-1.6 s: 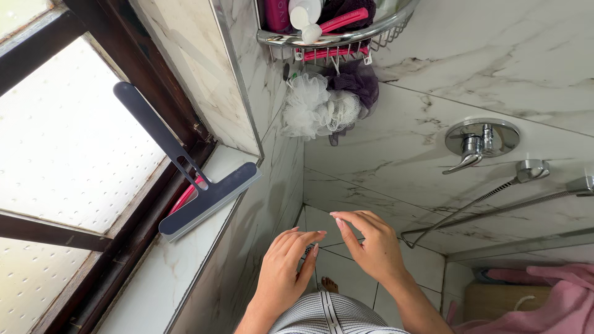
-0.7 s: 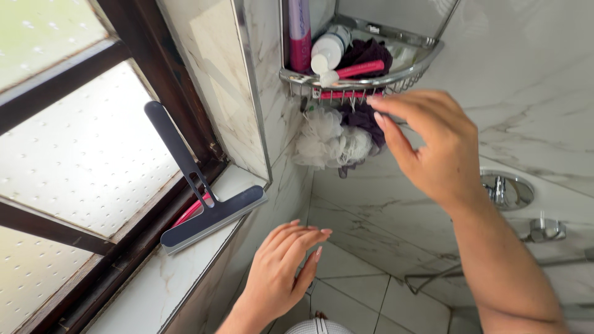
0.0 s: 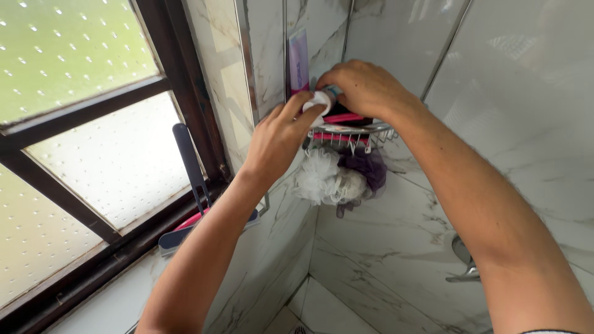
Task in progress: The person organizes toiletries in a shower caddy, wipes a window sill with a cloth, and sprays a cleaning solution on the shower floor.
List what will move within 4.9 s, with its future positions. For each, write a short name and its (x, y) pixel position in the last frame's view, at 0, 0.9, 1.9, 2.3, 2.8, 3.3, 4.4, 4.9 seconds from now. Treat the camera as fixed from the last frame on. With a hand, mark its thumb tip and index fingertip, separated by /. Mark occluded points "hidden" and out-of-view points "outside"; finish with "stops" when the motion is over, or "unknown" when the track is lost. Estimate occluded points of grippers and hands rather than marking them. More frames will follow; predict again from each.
white pump bottle with brush head: (322, 100) (352, 60) (338, 67) (341, 64) (354, 20) (348, 64) hidden (344, 30)
lilac and magenta tube: (299, 63) (305, 109) (306, 71) (319, 73) (326, 96) (326, 89) hidden hidden
dark purple cloth: (351, 115) (351, 115) (351, 115) (351, 115) (351, 115) (351, 115) (382, 77) (460, 106)
pink razor: (343, 118) (343, 118) (343, 118) (343, 118) (343, 118) (343, 118) (374, 36) (286, 76)
left hand: (297, 125)/(319, 100) (317, 64)/(329, 44) (283, 51)/(302, 36) (310, 46)/(322, 37) (343, 64)/(344, 59) (327, 69)/(348, 71) (374, 43)/(380, 32) (345, 81)/(346, 47)
right hand: (338, 100)/(322, 87) (347, 58)/(370, 32) (337, 67)/(360, 40) (360, 70)/(371, 71) (345, 86)/(362, 57) (365, 111)/(348, 91) (411, 64)/(410, 49) (513, 57)/(486, 69)

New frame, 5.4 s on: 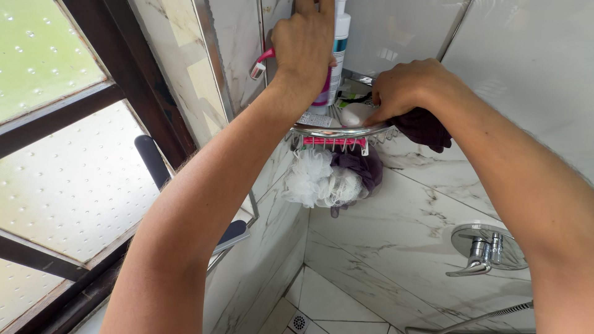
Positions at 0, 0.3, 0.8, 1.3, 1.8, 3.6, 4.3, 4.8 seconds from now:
white pump bottle with brush head: (339, 48) (343, 61) (332, 47) stops
lilac and magenta tube: (321, 93) (317, 79) (309, 49) stops
dark purple cloth: (422, 128) (418, 133) (445, 195) (447, 184) (442, 181) (440, 142) (431, 121) (433, 111)
pink razor: (264, 60) (267, 62) (362, 106) (340, 101) (324, 102) (438, 80) (406, 71) (376, 73)
pink razor: (334, 141) (334, 141) (334, 141) (329, 121) (332, 120) hidden (391, 103) (372, 82)
left hand: (328, 62)/(315, 3) (336, 56)/outside (339, 125)/(348, 120) (344, 126)/(340, 118) (352, 128)/(342, 115) (388, 39)/(397, 36) (391, 87)/(411, 79) (351, 91)/(352, 80)
right hand: (367, 127)/(380, 103) (371, 132)/(378, 101) (395, 166)/(408, 151) (399, 158)/(414, 144) (396, 154)/(409, 141) (433, 72)/(419, 86) (419, 47)/(408, 63) (393, 92)/(401, 72)

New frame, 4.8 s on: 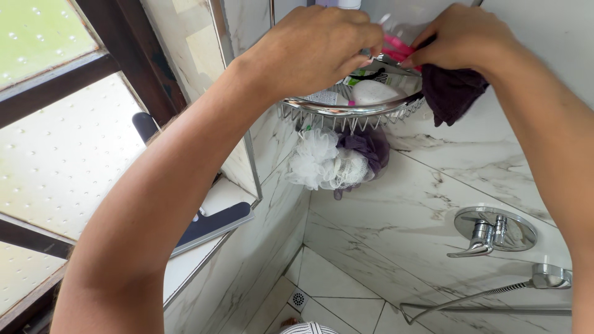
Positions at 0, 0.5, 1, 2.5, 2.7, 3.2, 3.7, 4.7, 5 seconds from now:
dark purple cloth: (450, 91) (432, 97) (440, 97) (408, 101) (354, 170) outside outside outside outside
pink razor: (397, 45) (380, 63) (378, 66) (378, 66) (378, 66) hidden hidden hidden hidden
pink razor: (394, 55) (390, 72) (374, 78) (374, 78) (374, 78) hidden hidden hidden hidden
small white bottle with pink cap: (325, 97) (325, 97) (344, 94) hidden (282, 74) hidden hidden hidden hidden
left hand: (370, 64)/(372, 51) (338, 67)/(340, 60) (330, 97)/(348, 86) (369, 86)/(354, 63) (351, 201)/(320, 173) outside outside outside outside
right hand: (408, 69)/(418, 47) (386, 79)/(402, 51) (398, 73)/(412, 54) (404, 38)/(411, 57) (369, 108)/(366, 116) outside outside outside outside

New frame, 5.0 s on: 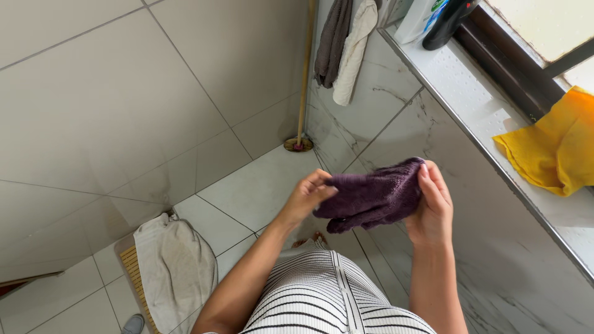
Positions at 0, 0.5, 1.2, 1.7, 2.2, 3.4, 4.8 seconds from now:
dark purple cloth: (371, 195) (355, 180) (353, 180) (302, 188) (322, 145) outside outside
black bottle: (447, 23) (447, 23) (447, 23) (447, 23) (447, 23) (447, 23) (412, 32)
left hand: (334, 190)/(337, 183) (284, 152)/(311, 159) (278, 154)/(303, 158) (304, 162)/(306, 164) (297, 110)/(300, 110) outside (318, 81)/(316, 66)
right hand: (423, 170)/(413, 168) (420, 167)/(410, 165) (413, 168)/(402, 165) (580, 217)/(533, 175) (318, 183)/(334, 142) outside (384, 62)/(426, 33)

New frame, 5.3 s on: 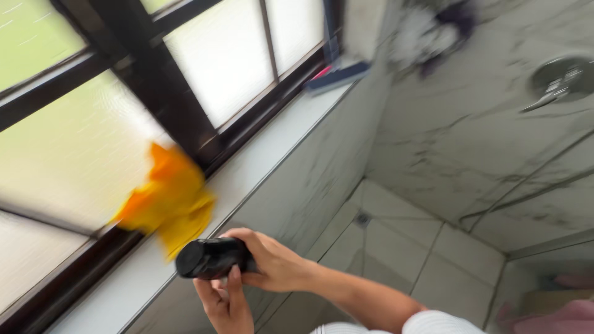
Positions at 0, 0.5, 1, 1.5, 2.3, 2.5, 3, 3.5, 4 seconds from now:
black bottle: (213, 258) (396, 129) outside outside outside outside stops
left hand: (232, 268)/(202, 255) (387, 145)/(379, 127) outside outside outside outside outside outside outside
right hand: (232, 282)/(229, 234) (407, 139)/(405, 116) outside outside outside outside outside outside outside

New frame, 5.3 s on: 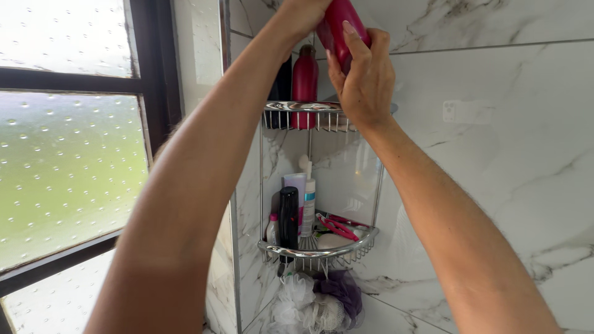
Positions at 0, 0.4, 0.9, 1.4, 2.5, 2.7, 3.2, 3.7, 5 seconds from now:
pink razor: outside outside outside outside outside outside outside outside (357, 224)
magenta bottle with gold cap: (344, 30) (332, 54) (326, 88) hidden hidden hidden hidden hidden hidden
left hand: outside/(332, 13) (351, 44)/(331, 10) (343, 82)/(325, 36) (312, 159)/(311, 148) outside outside outside outside (340, 222)/(339, 222)
right hand: (326, 52)/(348, 26) (317, 87)/(327, 59) (356, 93)/(368, 76) (378, 159)/(376, 156) (174, 308)/(179, 305) outside (162, 332)/(157, 330) (189, 333)/(185, 322) (356, 216)/(351, 210)

